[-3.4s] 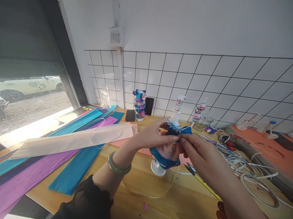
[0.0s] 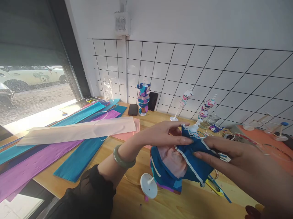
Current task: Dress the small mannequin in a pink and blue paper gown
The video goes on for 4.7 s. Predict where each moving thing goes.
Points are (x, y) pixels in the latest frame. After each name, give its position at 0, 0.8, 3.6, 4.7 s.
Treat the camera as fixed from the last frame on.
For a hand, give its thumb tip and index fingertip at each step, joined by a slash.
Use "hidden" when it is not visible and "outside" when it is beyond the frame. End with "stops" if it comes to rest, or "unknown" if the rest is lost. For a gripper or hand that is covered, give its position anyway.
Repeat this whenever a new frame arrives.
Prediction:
small mannequin in pink and blue gown: hidden (171, 162) (169, 163) (178, 166)
right hand: (195, 152)/(200, 163) (196, 144)/(202, 151) unknown

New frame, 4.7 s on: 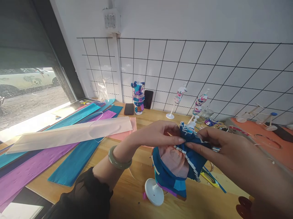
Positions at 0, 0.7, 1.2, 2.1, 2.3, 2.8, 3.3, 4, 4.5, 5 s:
small mannequin in pink and blue gown: (172, 162) (175, 164) (174, 165) (166, 153) (167, 153) (167, 147) (166, 147) (167, 149) stops
dark blue fabric piece with white trim: (194, 151) (196, 154) (197, 154) (189, 157) (191, 160) (200, 155) (189, 143) (193, 151) stops
left hand: (187, 143)/(184, 142) (186, 148)/(187, 145) (195, 154)/(189, 144) (183, 140)/(181, 136) (183, 139)/(180, 135) (180, 132)/(178, 129) (178, 133)/(177, 128) (179, 135)/(177, 130) (178, 134)/(175, 130) (179, 136)/(177, 131)
right hand: (188, 142)/(194, 148) (190, 140)/(203, 151) unknown

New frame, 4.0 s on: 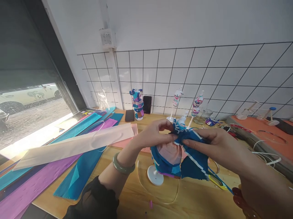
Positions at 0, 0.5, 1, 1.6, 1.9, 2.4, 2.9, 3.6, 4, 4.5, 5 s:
small mannequin in pink and blue gown: (168, 153) (167, 153) (168, 154) (167, 155) (166, 155) (166, 155) (167, 157) (166, 160) stops
dark blue fabric piece with white trim: (193, 153) (193, 152) (193, 153) (191, 155) (191, 152) (190, 158) (193, 158) (192, 156) (190, 155) (187, 152) (192, 156)
left hand: (178, 139)/(176, 134) (177, 138)/(175, 134) (179, 139)/(177, 135) (187, 143)/(180, 135) (184, 141)/(177, 135) (181, 140)/(176, 134) (182, 141)/(177, 136) stops
right hand: (182, 142)/(182, 148) (183, 141)/(189, 149) (183, 138)/(186, 142) (183, 139)/(191, 140) (183, 142)/(187, 140) (184, 147)/(184, 153) (183, 144)/(186, 151) (187, 138)/(188, 142) (187, 142)/(190, 142) (183, 148)/(188, 157) (186, 146)/(193, 155)

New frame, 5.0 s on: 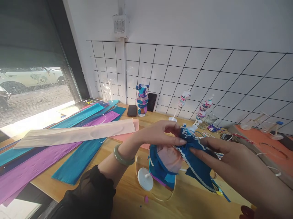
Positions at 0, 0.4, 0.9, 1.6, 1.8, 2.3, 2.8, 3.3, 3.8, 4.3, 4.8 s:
small mannequin in pink and blue gown: (166, 158) (167, 160) (166, 159) (167, 161) (168, 162) (167, 163) (168, 161) (168, 158) (171, 161) (173, 163) (174, 163)
dark blue fabric piece with white trim: (197, 158) (198, 158) (201, 161) (197, 161) (200, 164) (198, 163) (201, 163) (202, 161) (196, 154) (198, 159) (197, 160)
left hand: (188, 144)/(184, 139) (191, 150)/(185, 140) (187, 147)/(185, 140) (187, 149)/(185, 142) (187, 149)/(186, 142) (187, 150)/(185, 144) (194, 157)/(185, 142) (187, 150)/(186, 140) (184, 148)/(183, 137) (186, 149)/(185, 137) (188, 148)/(185, 139)
right hand: (192, 147)/(197, 158) (192, 148)/(194, 156) (194, 152)/(193, 157) (193, 147)/(191, 155) (192, 147)/(197, 161) (193, 147)/(198, 157) (194, 147)/(199, 157) (192, 143)/(194, 149) (192, 152)/(192, 155) (192, 152)/(189, 159) (191, 148)/(190, 155)

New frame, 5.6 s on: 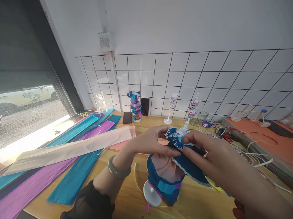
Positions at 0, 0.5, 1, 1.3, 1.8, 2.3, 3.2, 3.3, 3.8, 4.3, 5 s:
small mannequin in pink and blue gown: (165, 167) (165, 169) (164, 169) (165, 164) (165, 162) (164, 163) (166, 167) (166, 165) (163, 161) stops
dark blue fabric piece with white trim: (188, 159) (189, 161) (187, 162) (187, 158) (186, 152) (184, 152) (193, 161) (191, 161) (185, 155) stops
left hand: (180, 159)/(177, 142) (182, 161)/(177, 144) (184, 159)/(179, 145) (182, 156)/(177, 140) (177, 150)/(175, 137) (178, 150)/(175, 137) (179, 152)/(175, 139) (178, 150)/(175, 137) (177, 148)/(177, 139) (177, 147)/(176, 142) (177, 139)/(177, 137)
right hand: (183, 146)/(185, 150) (184, 147)/(186, 152) (185, 149)/(185, 157) (184, 147)/(184, 151) (176, 141)/(182, 147) (176, 139)/(180, 144) (180, 145)/(175, 139) (179, 145)/(177, 138) (178, 143)/(178, 140) (180, 143)/(181, 143) (184, 146)/(180, 136)

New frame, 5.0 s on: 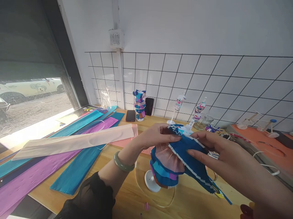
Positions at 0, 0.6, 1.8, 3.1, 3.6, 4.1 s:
left hand: (183, 140)/(183, 139) (185, 146)/(185, 142) (181, 146)/(186, 141) (184, 152)/(186, 144) (187, 150)/(188, 142) (188, 152)/(190, 144)
right hand: (189, 148)/(185, 138) (187, 146)/(186, 134) (189, 144)/(188, 132) (187, 147)/(185, 140) (193, 141)/(192, 138) (189, 137)/(188, 137)

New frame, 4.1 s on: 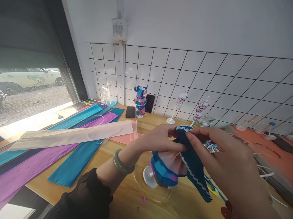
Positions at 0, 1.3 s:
left hand: (188, 151)/(191, 142) (184, 145)/(185, 135)
right hand: (191, 135)/(190, 135) (187, 137)/(187, 143)

